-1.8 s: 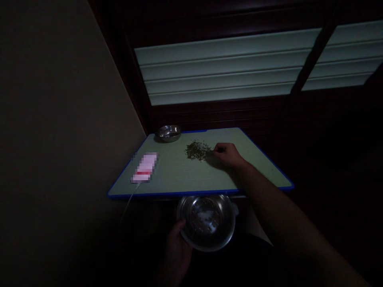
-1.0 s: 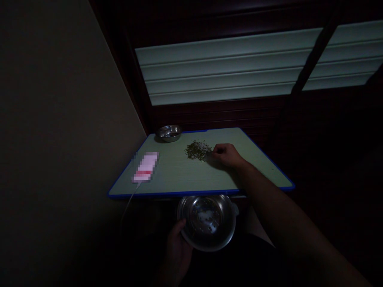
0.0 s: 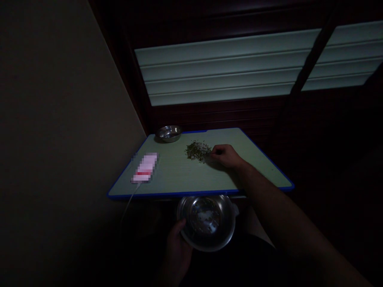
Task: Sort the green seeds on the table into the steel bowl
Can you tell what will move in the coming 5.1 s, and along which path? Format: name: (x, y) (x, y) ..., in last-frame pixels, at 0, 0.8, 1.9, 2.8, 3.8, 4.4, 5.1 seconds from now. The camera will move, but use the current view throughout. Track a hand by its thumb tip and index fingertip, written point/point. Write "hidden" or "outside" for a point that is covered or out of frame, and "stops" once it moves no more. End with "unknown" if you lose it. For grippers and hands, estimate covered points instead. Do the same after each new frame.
clear plastic protractor: (208, 156) (207, 156) (204, 157) (201, 159) (199, 165) (204, 159) (204, 171)
right hand: (210, 156)/(213, 157) (208, 156)/(209, 157) (206, 158)/(205, 158) (203, 160)/(202, 159) (202, 164)/(202, 164) (208, 160)/(207, 157) (201, 169)/(203, 166)

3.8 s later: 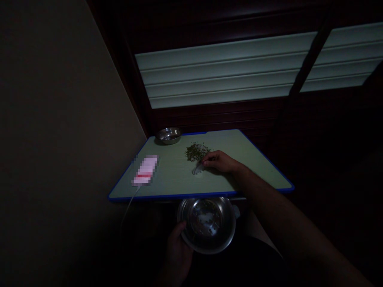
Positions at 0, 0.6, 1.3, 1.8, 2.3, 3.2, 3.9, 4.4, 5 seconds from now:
clear plastic protractor: (199, 167) (204, 160) (203, 172) (204, 180) (205, 185) (205, 167) (207, 158) stops
right hand: (202, 166)/(202, 165) (208, 162)/(207, 159) (201, 171)/(203, 168) (200, 179)/(200, 175) (201, 186)/(202, 181) (209, 167)/(207, 163) (209, 157)/(207, 157) (208, 159)/(206, 159) (209, 158)/(209, 160)

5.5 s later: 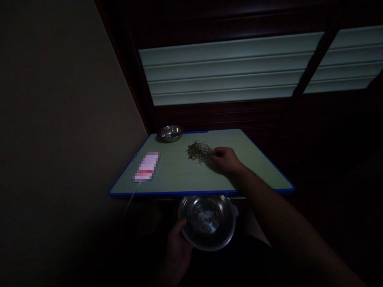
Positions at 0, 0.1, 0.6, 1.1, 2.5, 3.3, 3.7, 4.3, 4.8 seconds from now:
clear plastic protractor: (209, 156) (209, 156) (206, 160) (209, 157) (204, 160) (204, 157) (200, 159) (199, 162) (197, 166)
right hand: (211, 156)/(210, 158) (211, 156)/(210, 158) (209, 158)/(209, 160) (210, 157)/(210, 158) (208, 159)/(207, 159) (206, 158)/(204, 159) (204, 159)/(202, 158) (203, 161)/(202, 160) (199, 164)/(198, 164)

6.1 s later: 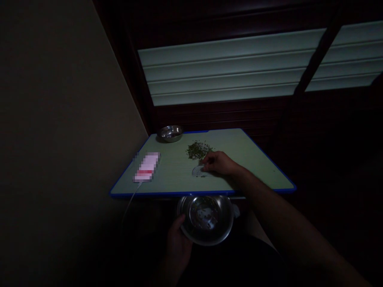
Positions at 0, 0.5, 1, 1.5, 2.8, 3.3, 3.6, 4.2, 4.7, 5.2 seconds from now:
clear plastic protractor: (202, 171) (203, 176) (205, 183) (206, 188) (210, 157) stops
left hand: (185, 214)/(188, 209) (185, 199)/(189, 197) (188, 199)/(191, 197) (187, 200)/(190, 196) (184, 204)/(188, 200) stops
right hand: (202, 171)/(202, 165) (201, 177)/(204, 170) (202, 181)/(205, 174) (203, 185)/(204, 178) (213, 156)/(212, 157) stops

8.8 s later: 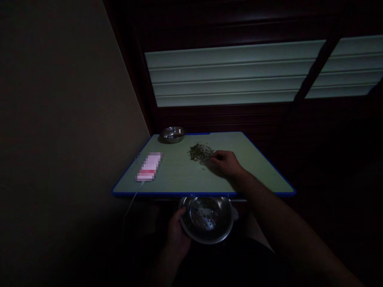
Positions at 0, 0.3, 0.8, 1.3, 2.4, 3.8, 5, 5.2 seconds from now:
clear plastic protractor: (208, 161) (206, 162) (209, 159) (208, 160) (206, 159) (208, 162) (204, 170) (205, 174)
right hand: (211, 159)/(210, 160) (210, 160)/(208, 160) (212, 158)/(211, 159) (211, 158)/(210, 159) (209, 158)/(207, 157) (211, 159)/(210, 160) (207, 167)/(205, 165) (205, 171)/(204, 168)

